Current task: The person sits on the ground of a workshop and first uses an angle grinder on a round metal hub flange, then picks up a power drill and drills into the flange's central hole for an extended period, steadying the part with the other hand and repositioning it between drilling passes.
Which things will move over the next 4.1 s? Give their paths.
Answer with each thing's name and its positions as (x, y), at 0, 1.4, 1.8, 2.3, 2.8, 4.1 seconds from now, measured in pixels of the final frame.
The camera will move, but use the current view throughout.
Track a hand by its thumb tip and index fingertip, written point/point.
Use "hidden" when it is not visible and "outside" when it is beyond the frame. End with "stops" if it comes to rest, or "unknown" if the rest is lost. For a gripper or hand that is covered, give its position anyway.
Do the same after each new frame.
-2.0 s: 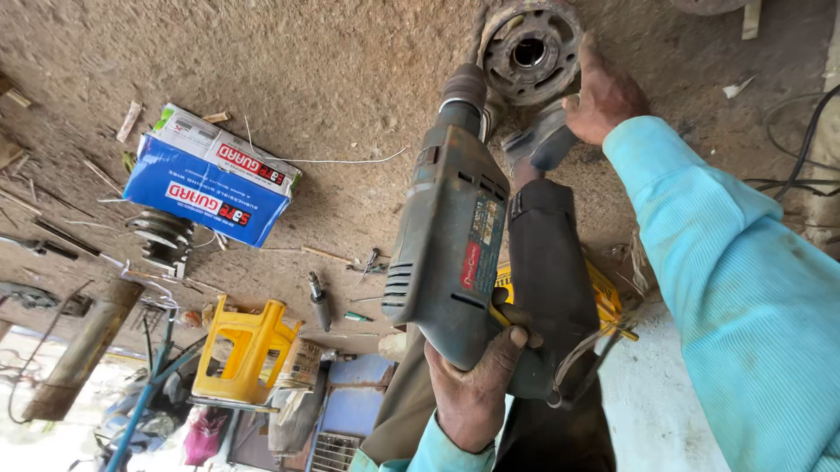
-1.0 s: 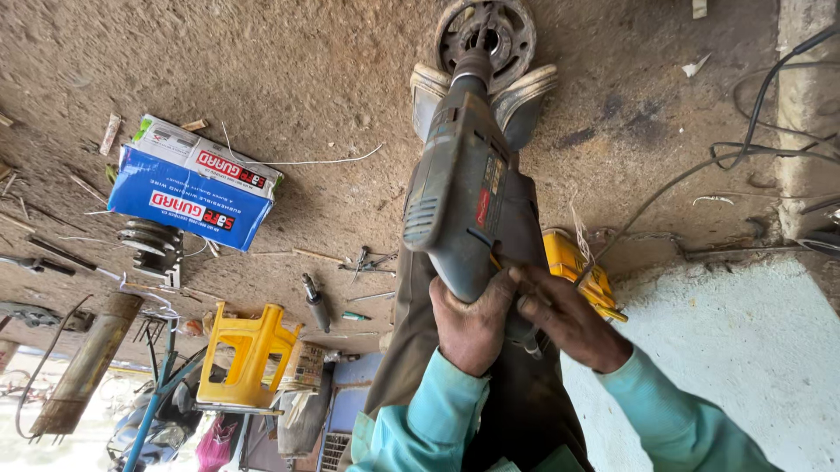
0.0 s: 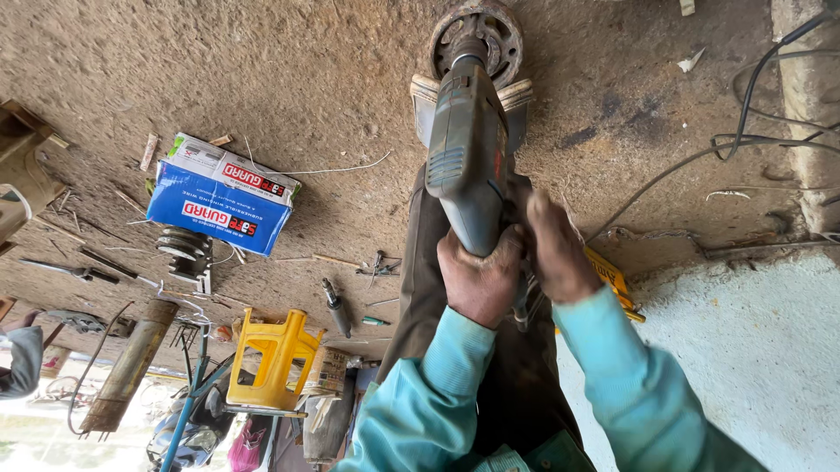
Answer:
grey-teal power drill: (469, 147) (461, 140) (459, 162) (439, 193) (459, 182) (449, 169)
left hand: (516, 230)/(510, 224) (504, 221)/(492, 219) (509, 251)/(485, 240) (493, 274)/(473, 266) (512, 264)/(493, 256) (494, 251)/(473, 244)
right hand: (542, 193)/(490, 183) (491, 90)/(452, 102) (481, 120)/(447, 134) (457, 149)/(477, 140) (481, 132)/(432, 147) (468, 119)/(437, 135)

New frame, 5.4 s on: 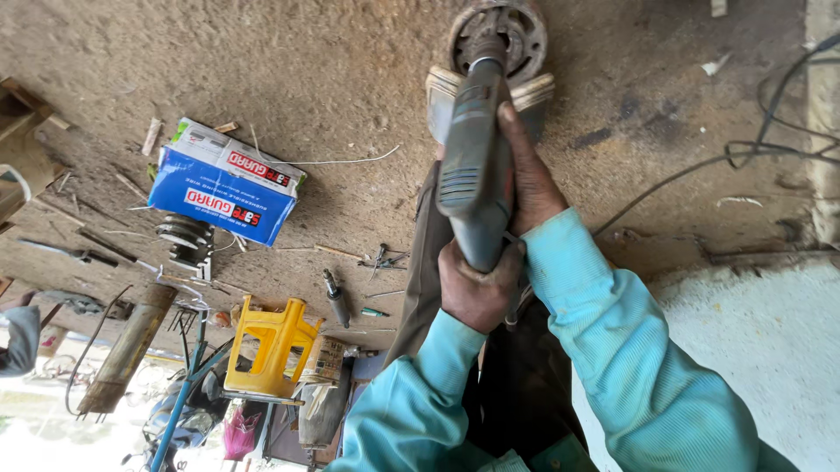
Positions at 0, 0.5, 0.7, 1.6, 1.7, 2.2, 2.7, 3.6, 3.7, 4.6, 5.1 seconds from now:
grey-teal power drill: (478, 157) (487, 152) (485, 151) (477, 176) (479, 177) (460, 208) (478, 196) (475, 181) (474, 159) (493, 148) (496, 154)
left hand: (522, 248)/(509, 249) (528, 239)/(513, 233) (528, 239)/(514, 233) (530, 259)/(517, 254) (529, 260)/(514, 254) (523, 288)/(501, 276) (535, 280)/(522, 273) (526, 254)/(511, 246) (526, 240)/(511, 234) (538, 244)/(519, 233) (545, 234)/(530, 226)
right hand: (515, 114)/(461, 130) (517, 110)/(470, 116) (518, 107)/(468, 115) (509, 128)/(476, 137) (509, 126)/(471, 142) (482, 154)/(474, 144) (506, 147)/(479, 151) (507, 125)/(476, 126) (507, 109)/(470, 117) (533, 110)/(480, 123) (527, 102)/(479, 112)

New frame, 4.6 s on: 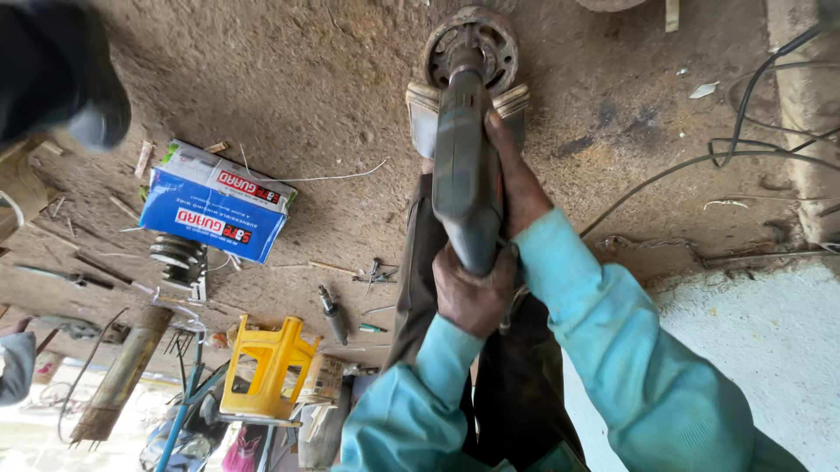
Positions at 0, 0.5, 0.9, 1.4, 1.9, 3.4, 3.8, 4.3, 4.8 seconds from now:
grey-teal power drill: (466, 160) (468, 166) (453, 209) (371, 254) (374, 224) (390, 211) (389, 207) (376, 205) (379, 215)
rusty flange with pipe stub: (613, 3) (613, 3) (613, 3) (613, 3) (613, 3) (613, 3) outside outside (455, 28)
left hand: (514, 252)/(496, 242) (518, 242)/(505, 235) (507, 293)/(494, 282) (425, 301)/(418, 277) (421, 284)/(410, 262) (440, 263)/(432, 248) (437, 260)/(432, 247) (428, 258)/(415, 242) (430, 264)/(418, 252)
right hand: (502, 122)/(455, 136) (494, 114)/(452, 126) (483, 168)/(454, 170) (521, 106)/(535, 90) unknown

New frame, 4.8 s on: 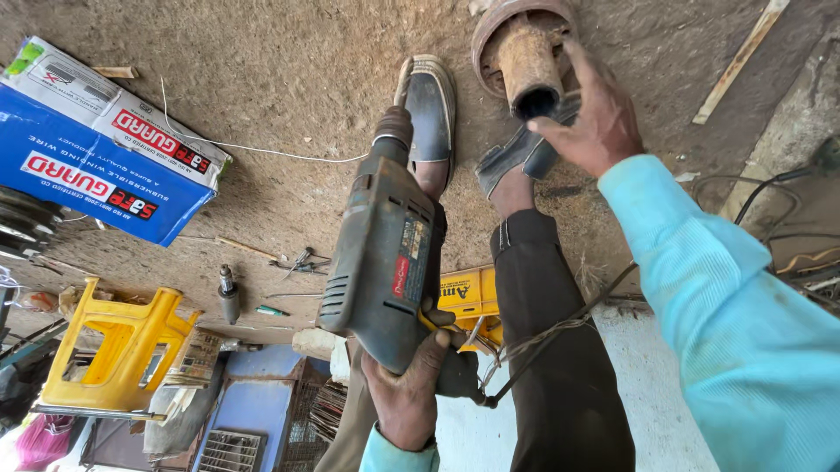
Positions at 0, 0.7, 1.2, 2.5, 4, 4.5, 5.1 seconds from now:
grey-teal power drill: (381, 256) (434, 248) (483, 237) (515, 218) (513, 197) (515, 214) (513, 210)
rusty flange with pipe stub: (526, 55) (546, 81) (556, 87) stops
left hand: (445, 334)/(424, 310) (484, 333)/(481, 326) (530, 314)/(520, 304) (569, 299)/(554, 293) (557, 279)/(535, 268) (564, 300)/(537, 287) (553, 294)/(526, 278)
right hand: (529, 124)/(570, 35) (516, 113)/(575, 58) (546, 240)/(524, 214) (544, 167)/(493, 163) (547, 150)/(489, 157) (551, 169)/(507, 164) (552, 156)/(492, 164)

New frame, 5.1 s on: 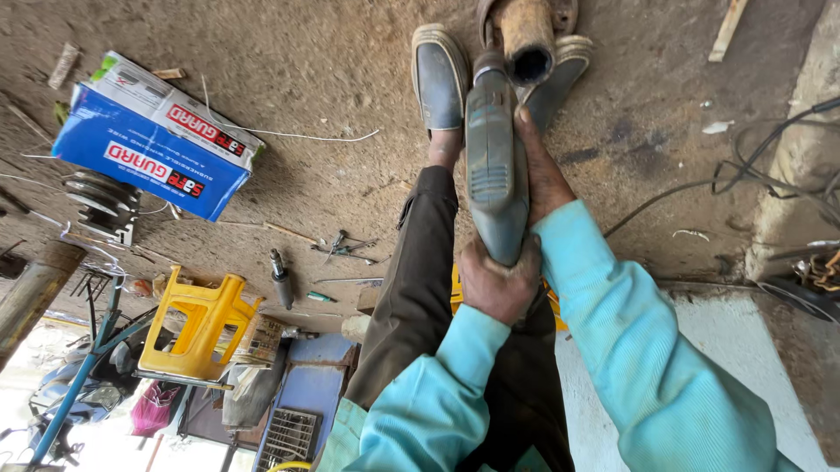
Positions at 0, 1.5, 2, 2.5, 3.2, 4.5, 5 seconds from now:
grey-teal power drill: (496, 160) (520, 139) (466, 198) (474, 204) (444, 204) (465, 166) (479, 160)
rusty flange with pipe stub: (528, 25) (528, 25) (528, 25) (528, 25) (519, 41) stops
left hand: (536, 238)/(515, 228) (552, 238)/(539, 230) (514, 271)/(502, 266) (518, 286)/(508, 286) (487, 292)/(474, 287) (507, 248)/(495, 240) (518, 241)/(501, 230)
right hand: (530, 101)/(479, 120) (563, 93)/(500, 113) (496, 144)/(461, 154) (536, 129)/(515, 154) (492, 68)/(533, 13) (516, 136)/(488, 121) (526, 133)/(482, 133)

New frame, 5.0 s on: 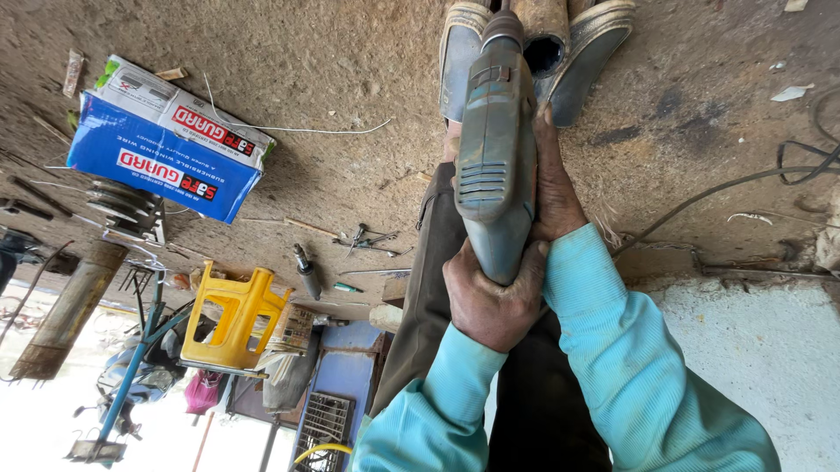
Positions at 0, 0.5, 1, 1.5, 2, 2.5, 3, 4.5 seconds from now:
grey-teal power drill: (496, 151) (492, 143) (508, 142) (508, 128) (507, 134) (510, 141) (510, 127) (447, 200)
left hand: (543, 246)/(522, 232) (538, 239)/(518, 227) (555, 235)/(522, 207) (552, 223)/(522, 203) (546, 230)/(511, 204) (546, 231)/(515, 201) (543, 222)/(512, 200) (500, 298)/(475, 282)
right hand: (551, 117)/(501, 117) (542, 106)/(480, 108) (565, 103)/(485, 119) (561, 90)/(489, 103) (565, 97)/(483, 115) (566, 104)/(479, 125) (570, 89)/(476, 112) (544, 82)/(573, 71)

